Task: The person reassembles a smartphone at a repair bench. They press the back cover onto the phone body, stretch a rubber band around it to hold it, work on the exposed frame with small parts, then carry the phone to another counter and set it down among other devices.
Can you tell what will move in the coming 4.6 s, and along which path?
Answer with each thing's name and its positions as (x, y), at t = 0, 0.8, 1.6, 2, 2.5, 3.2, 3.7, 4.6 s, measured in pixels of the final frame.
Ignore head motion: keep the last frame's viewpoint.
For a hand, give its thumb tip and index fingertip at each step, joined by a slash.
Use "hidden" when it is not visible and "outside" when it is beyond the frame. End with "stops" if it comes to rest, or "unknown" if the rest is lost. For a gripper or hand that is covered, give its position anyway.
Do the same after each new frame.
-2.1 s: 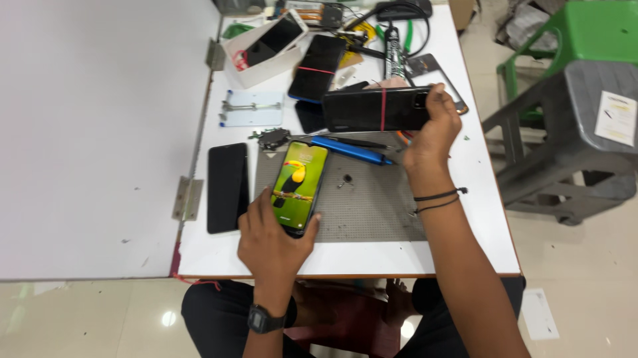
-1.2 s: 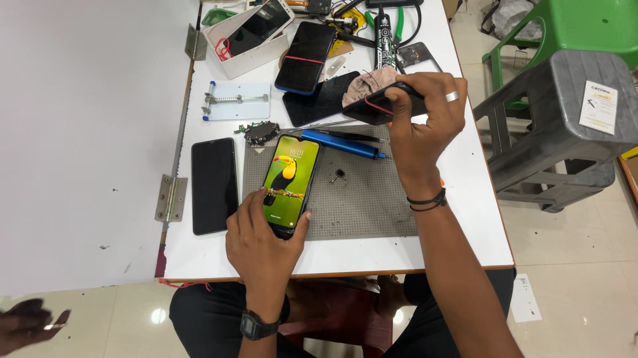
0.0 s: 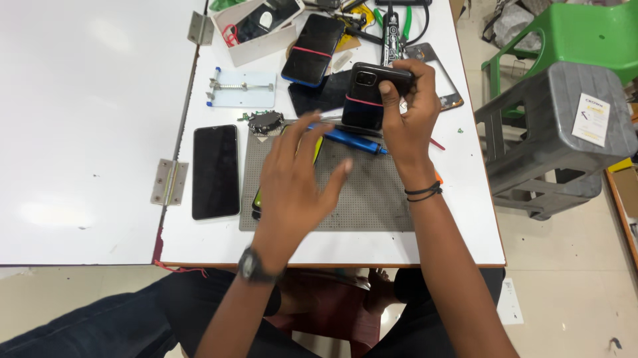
black phone with red rubber band: (371, 96) (347, 65) (307, 82) (320, 89) (328, 94) (319, 99) (312, 94) (337, 85)
left hand: (345, 164)/(324, 126) (321, 63)/(322, 59) (268, 51)/(268, 56) (302, 78)/(278, 73) (331, 86)/(304, 69) (270, 63)/(279, 73) (255, 62)/(267, 79) (291, 62)/(296, 58)
right hand: (382, 81)/(397, 65) (379, 84)/(381, 71) (353, 102)/(361, 82) (353, 100)/(360, 86) (366, 97)/(370, 99) (355, 98)/(364, 86) (366, 95)/(374, 87) (376, 86)/(373, 82)

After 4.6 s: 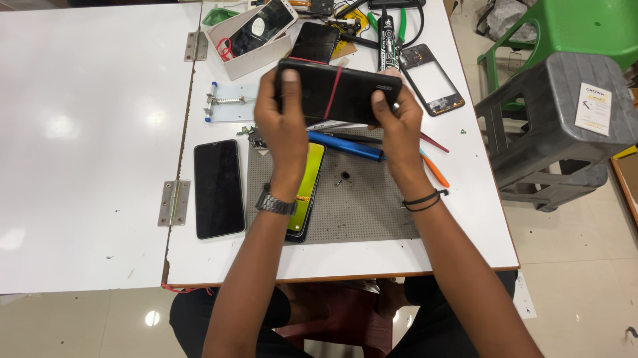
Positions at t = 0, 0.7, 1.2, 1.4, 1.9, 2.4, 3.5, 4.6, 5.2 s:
black phone with red rubber band: (336, 92) (369, 95) (401, 82) (402, 83) (372, 142) (409, 121) (422, 115) (420, 120) (359, 131)
phone with toucan wallpaper: (304, 189) (304, 189) (304, 189) (304, 189) (304, 189) (300, 178) (303, 215) (150, 154) (140, 160)
left hand: (288, 73)/(293, 68) (369, 110)/(338, 66) (362, 111)/(369, 95) (371, 117)/(359, 104) (341, 201)/(328, 166) (320, 195)/(282, 158) (309, 246)/(285, 215) (173, 161)/(130, 147) (324, 188)/(289, 124)
right hand: (375, 91)/(372, 87) (412, 86)/(393, 78) (436, 87)/(407, 84) (434, 89)/(401, 87) (371, 101)/(348, 94) (390, 86)/(359, 97) (401, 82)/(377, 93) (406, 81)/(379, 94) (376, 93)/(364, 97)

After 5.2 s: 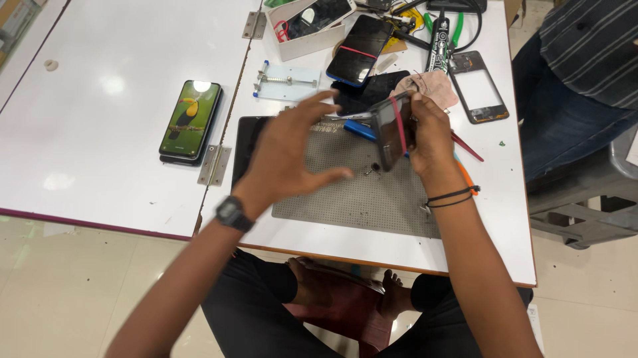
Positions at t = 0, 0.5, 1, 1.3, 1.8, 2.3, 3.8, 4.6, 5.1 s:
black phone with red rubber band: (393, 129) (340, 129) (325, 122) (337, 132) (354, 116) (321, 127) (328, 127) (329, 125) (355, 110)
left hand: (350, 176)/(328, 109) (362, 155)/(338, 94) (339, 144)/(315, 86) (359, 153)/(334, 102) (341, 102)/(324, 92) (292, 180)/(265, 157) (285, 172)/(255, 156) stops
right hand: (417, 95)/(404, 97) (370, 114)/(372, 103) (338, 155)/(350, 109) (345, 159)/(352, 121) (354, 138)/(361, 127) (331, 145)/(344, 135) (339, 140)/(354, 136) (340, 139)/(352, 128) (368, 121)/(378, 112)

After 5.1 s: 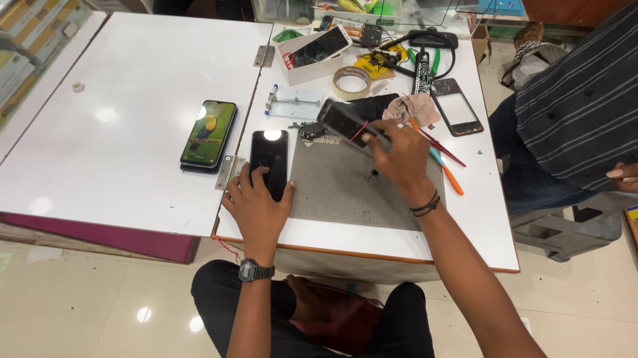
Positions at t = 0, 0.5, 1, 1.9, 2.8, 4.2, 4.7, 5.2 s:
black phone with red rubber band: (353, 126) (377, 119) (386, 103) (369, 92) (351, 88) stops
phone with pale green back: (268, 166) (268, 166) (268, 166) (268, 166) (268, 166) (273, 167) (273, 169) (249, 171)
left hand: (292, 185)/(264, 172) (293, 185)/(265, 171) (292, 185)/(264, 172) (295, 185)/(267, 170) (293, 187)/(266, 171) (289, 192)/(255, 177) (296, 190)/(246, 164) (219, 193)/(275, 166)
right hand: (364, 136)/(373, 128) (396, 119)/(391, 113) (384, 121)/(401, 99) (384, 113)/(397, 106) (372, 125)/(370, 108) (364, 125)/(363, 119) stops

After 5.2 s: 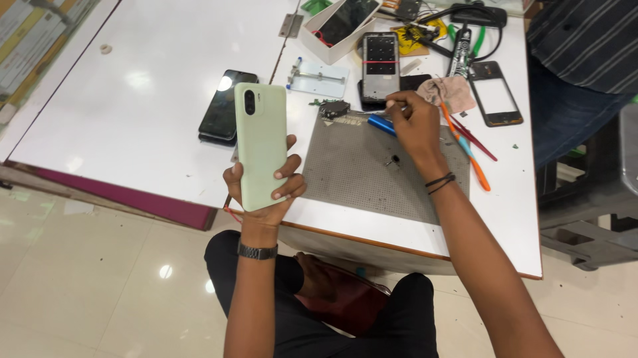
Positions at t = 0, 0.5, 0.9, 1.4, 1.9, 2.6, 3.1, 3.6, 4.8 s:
phone with pale green back: (262, 146) (279, 154) (292, 151) (291, 149) (292, 146) (284, 132) (392, 99) (420, 89) (466, 93)
left hand: (234, 166)/(291, 143) (282, 169)/(286, 144) (307, 177)/(270, 151) (303, 173)/(264, 149) (303, 168)/(266, 145) (300, 156)/(267, 132) (381, 109)/(372, 79) (398, 136)/(397, 91) (396, 132)/(393, 111)
right hand: (390, 104)/(389, 99) (387, 106)/(387, 99) (385, 106)/(383, 101) (381, 108)/(382, 104) (384, 108)/(383, 105) (377, 110)/(376, 103) (398, 124)/(385, 105) (437, 96)/(419, 96) (447, 95)/(427, 97)

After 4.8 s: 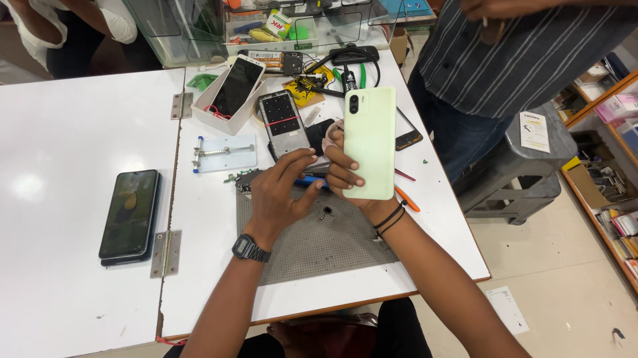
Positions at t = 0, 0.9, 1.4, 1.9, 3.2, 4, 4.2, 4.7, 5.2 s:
phone with pale green back: (369, 143) (368, 141) (462, 48) (462, 48) hidden hidden hidden hidden hidden
left hand: (323, 180)/(313, 161) (315, 175)/(307, 161) (301, 165)/(292, 152) (307, 189)/(305, 170) (303, 196)/(305, 175) (306, 195)/(305, 175) (305, 196)/(304, 174) stops
right hand: (355, 131)/(339, 139) (370, 127)/(327, 122) (401, 122)/(328, 125) (363, 127)/(311, 143) (288, 178)/(290, 175) (283, 186)/(292, 179) stops

